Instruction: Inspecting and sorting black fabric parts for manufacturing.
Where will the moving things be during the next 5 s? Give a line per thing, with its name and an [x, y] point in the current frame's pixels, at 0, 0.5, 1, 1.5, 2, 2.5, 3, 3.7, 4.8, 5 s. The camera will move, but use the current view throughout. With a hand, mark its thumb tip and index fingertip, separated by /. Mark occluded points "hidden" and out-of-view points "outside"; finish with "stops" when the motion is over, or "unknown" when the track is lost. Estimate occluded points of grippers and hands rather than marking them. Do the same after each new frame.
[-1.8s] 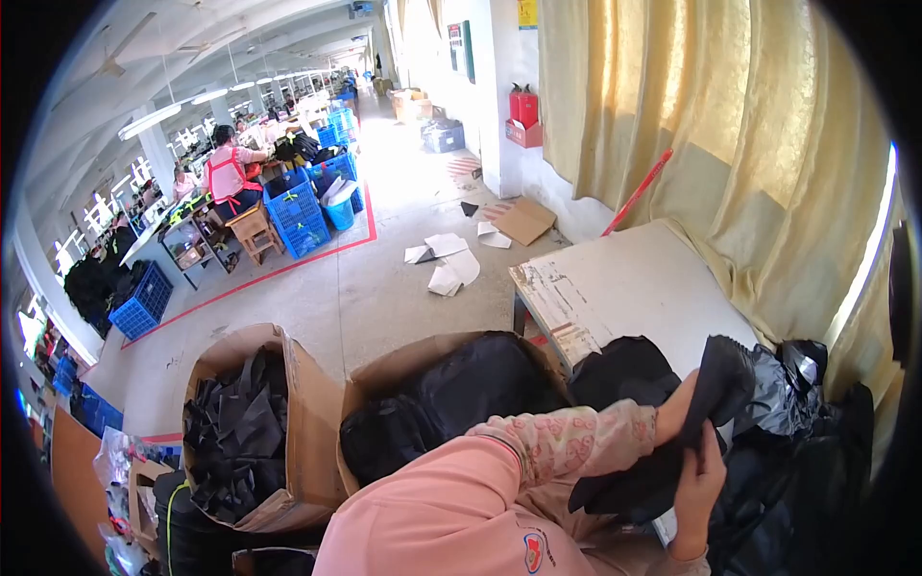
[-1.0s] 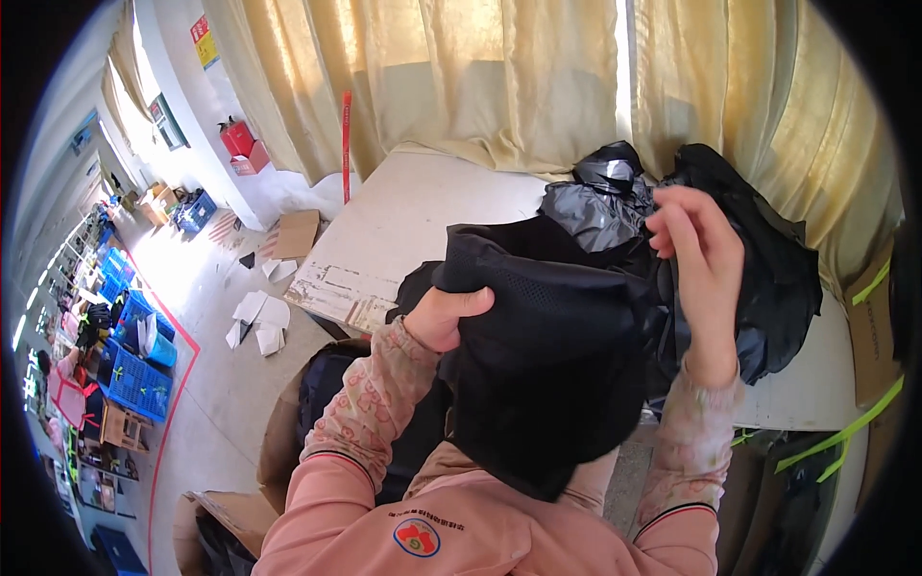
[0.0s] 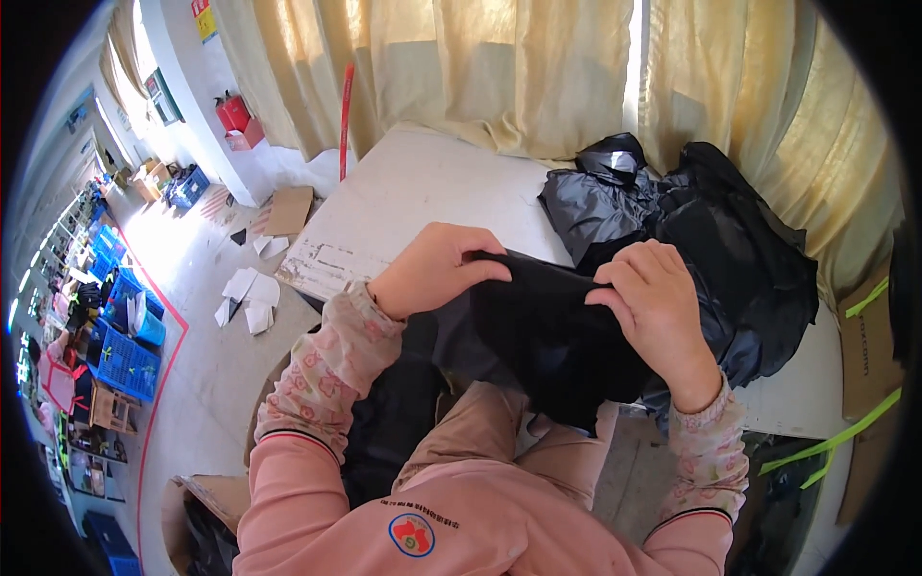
black fabric panel with mesh: [550, 334] [556, 245] [564, 227] [524, 273] [520, 303] [519, 315] [579, 283] [519, 213] [511, 217] [500, 268]
left hand: [508, 281]/[510, 271] [472, 355]/[481, 336] [522, 392]/[535, 358] [496, 295]/[524, 285] [537, 334]/[560, 326] [383, 253]/[426, 247] [537, 245]/[550, 159] [546, 167]/[536, 138] [371, 266]/[387, 264] [391, 267]/[386, 269]
right hand: [594, 293]/[613, 273] [659, 140]/[658, 141] [685, 116]/[670, 114] [557, 237]/[555, 235] [468, 335]/[477, 321] [675, 264]/[676, 262] [576, 224]/[577, 203] [643, 228]/[676, 160] [602, 146]/[604, 97] [592, 315]/[603, 286]

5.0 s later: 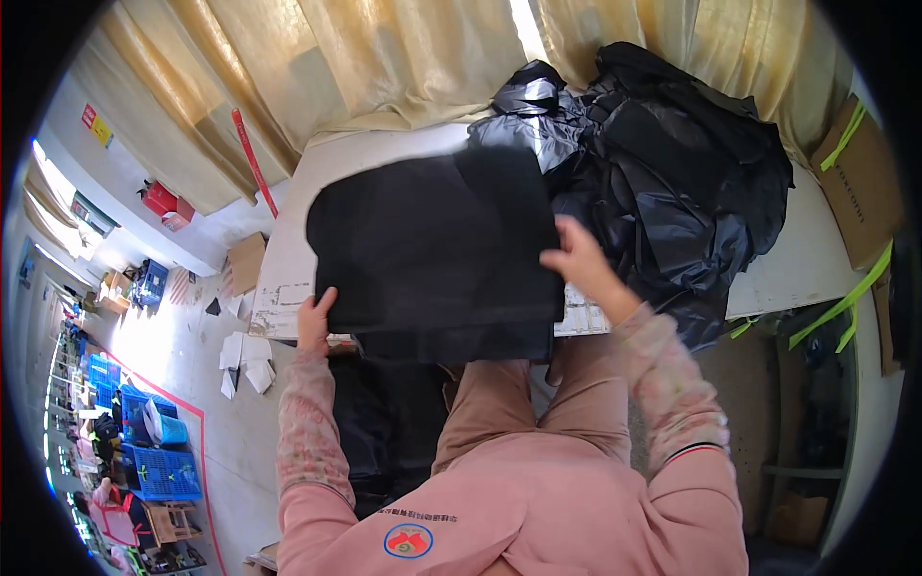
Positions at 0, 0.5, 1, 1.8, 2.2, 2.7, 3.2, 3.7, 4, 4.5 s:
black fabric panel with mesh: [439, 245] [433, 294] stops
black fabric panel with mesh: hidden [508, 155] [508, 155] [515, 154] [568, 179] [621, 204] [579, 243] [568, 271] [572, 304] [529, 329]
left hand: [335, 291]/[334, 293] [508, 335]/[499, 296] [510, 339]/[500, 300] [483, 317]/[477, 292] [466, 263]/[458, 246] [449, 261]/[446, 248] [561, 290]/[570, 258] [548, 254]/[550, 204] [551, 383]/[563, 329] [440, 273]/[461, 250]
right hand: [543, 257]/[543, 223] [527, 301]/[542, 274] [524, 233]/[534, 209] [536, 205]/[527, 200] [594, 209]/[595, 194] [571, 196]/[574, 191] [639, 224]/[635, 215] [635, 234]/[625, 214] [624, 193]/[603, 167] [562, 304]/[532, 264]

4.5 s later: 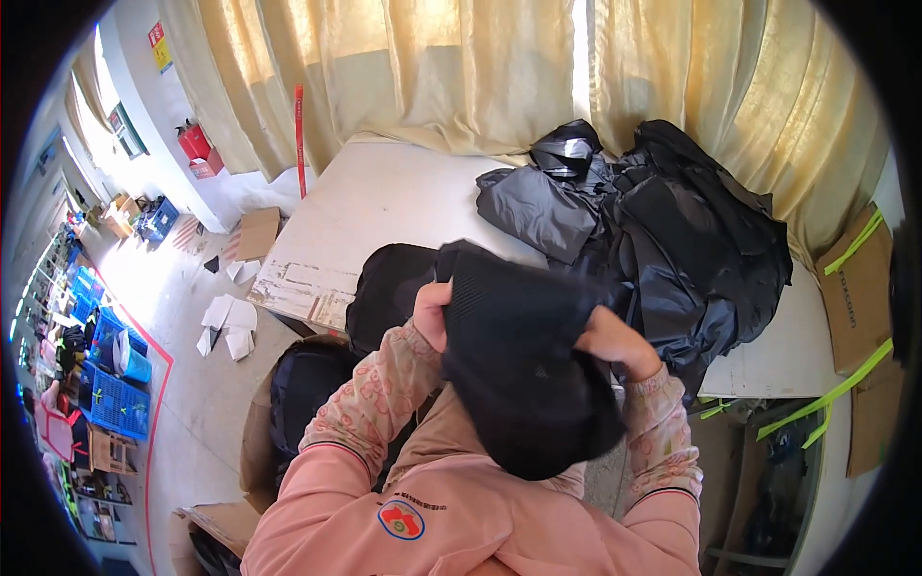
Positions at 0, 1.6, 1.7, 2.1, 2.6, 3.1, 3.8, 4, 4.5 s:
black fabric panel with mesh: [526, 360] [596, 253] [596, 248] [503, 278] [514, 290] [521, 235] [476, 209] [502, 205] [491, 236]
left hand: [464, 289]/[487, 274] [455, 340]/[479, 330] [465, 346]/[491, 337] [491, 284]/[531, 281] [339, 251]/[384, 251] [449, 337]/[459, 337] [447, 241]/[441, 205] [447, 268]/[444, 254] [445, 344]/[455, 353]
right hand: [560, 346]/[544, 305] [639, 147]/[630, 150] [639, 136]/[622, 137] [569, 233]/[572, 213] [647, 245]/[642, 237] [550, 82]/[545, 74] [520, 114]/[549, 111] [566, 112]/[582, 110] [492, 82]/[524, 76]

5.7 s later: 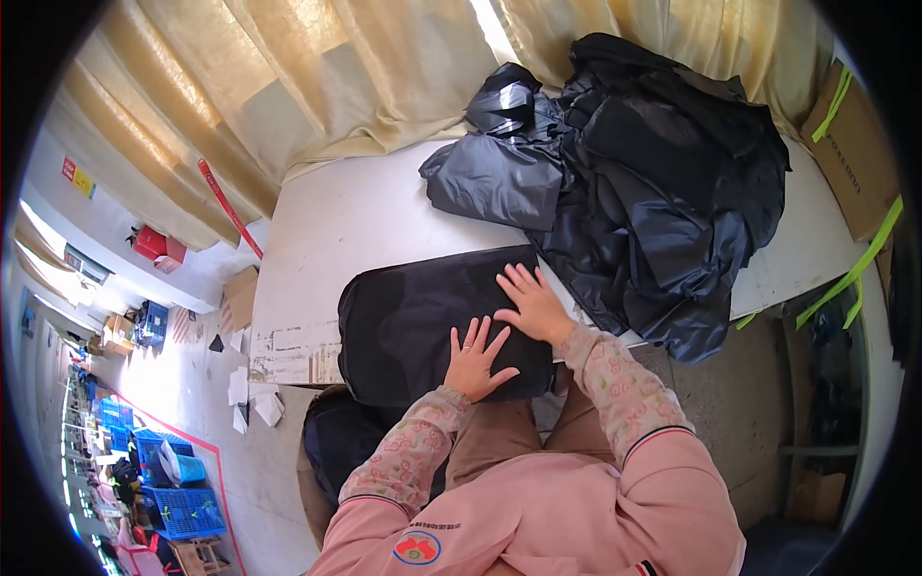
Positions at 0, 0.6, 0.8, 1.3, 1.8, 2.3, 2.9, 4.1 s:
black fabric panel with mesh: [497, 180] [494, 182] [566, 228] [591, 294] [564, 270] [551, 277] [571, 316] [559, 362]
left hand: [517, 375]/[508, 332] [472, 370]/[477, 335] outside outside [516, 360]/[480, 282] [519, 323]/[515, 237] [510, 362]/[514, 339] [448, 320]/[474, 302]
right hand: [501, 313]/[503, 273] [543, 190]/[550, 198] [635, 218]/[628, 218] [566, 319]/[588, 291] [609, 258]/[602, 264] [606, 274]/[590, 287] [695, 223]/[687, 212] [595, 344]/[610, 315]

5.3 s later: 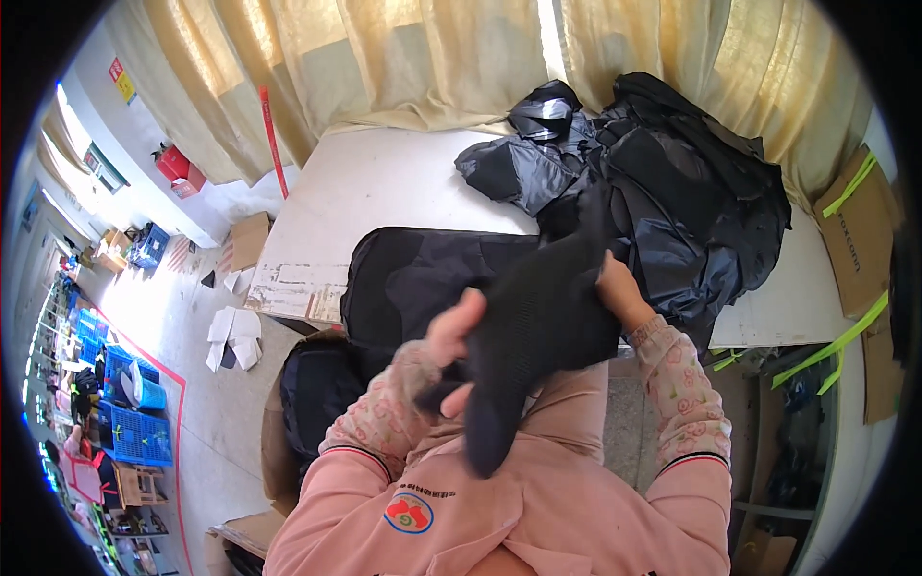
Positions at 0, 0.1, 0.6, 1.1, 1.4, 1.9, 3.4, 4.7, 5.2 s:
black fabric panel with mesh: [536, 324] [524, 314] [532, 274] [328, 259] [370, 233] [463, 290] [393, 250] stops
black fabric panel with mesh: [514, 170] [514, 170] [514, 170] [514, 170] [514, 170] [514, 170] [547, 241] [537, 259] [541, 307]
left hand: [455, 290]/[487, 293] [421, 262]/[448, 250] [380, 239]/[394, 242] [457, 282]/[480, 281] [387, 307]/[404, 297] [394, 260]/[379, 236] [531, 305]/[517, 257] [463, 194]/[483, 184] [470, 245]/[500, 228]
right hand: [594, 263]/[599, 266] [614, 257]/[620, 258] [652, 228]/[638, 203] [306, 99]/[290, 87] [392, 75]/[386, 68] [539, 310]/[551, 294] [577, 276]/[586, 263] [631, 182]/[625, 173] [586, 226]/[579, 202]

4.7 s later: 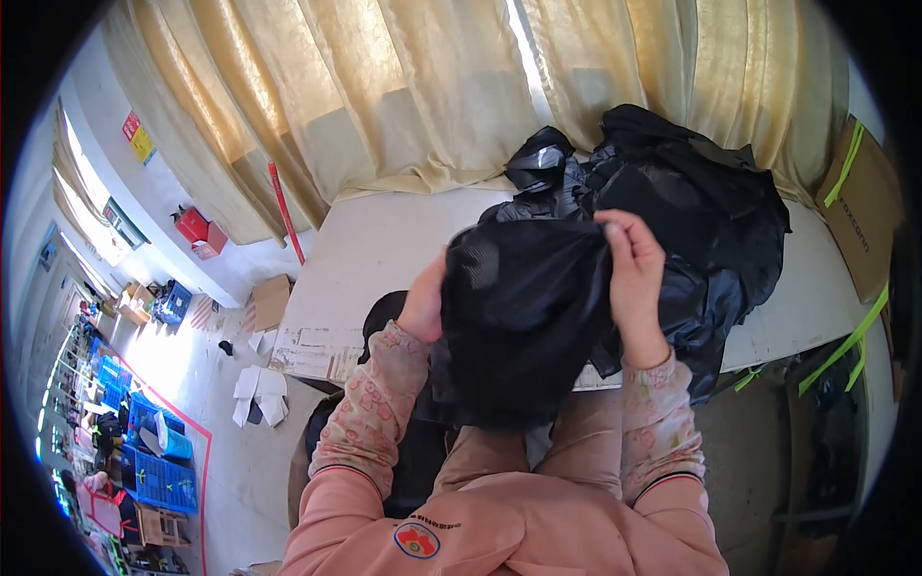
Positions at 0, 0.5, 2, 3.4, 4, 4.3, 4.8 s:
black fabric panel with mesh: [521, 317] [527, 360] [495, 349] [523, 291] [456, 329] [465, 351] [464, 357]
black fabric panel: hidden hidden hidden hidden hidden [587, 305] [564, 205]
left hand: [453, 261]/[471, 248] [457, 312]/[487, 291] [425, 257]/[440, 248] [360, 311]/[376, 302] [356, 319]/[353, 328] [373, 331]/[367, 338] [381, 333]/[371, 336]
right hand: [604, 229]/[596, 221] [568, 277]/[561, 255] [549, 330]/[576, 311] [618, 218]/[602, 202] [569, 314]/[583, 294] [556, 315]/[573, 310] [623, 144]/[621, 129]

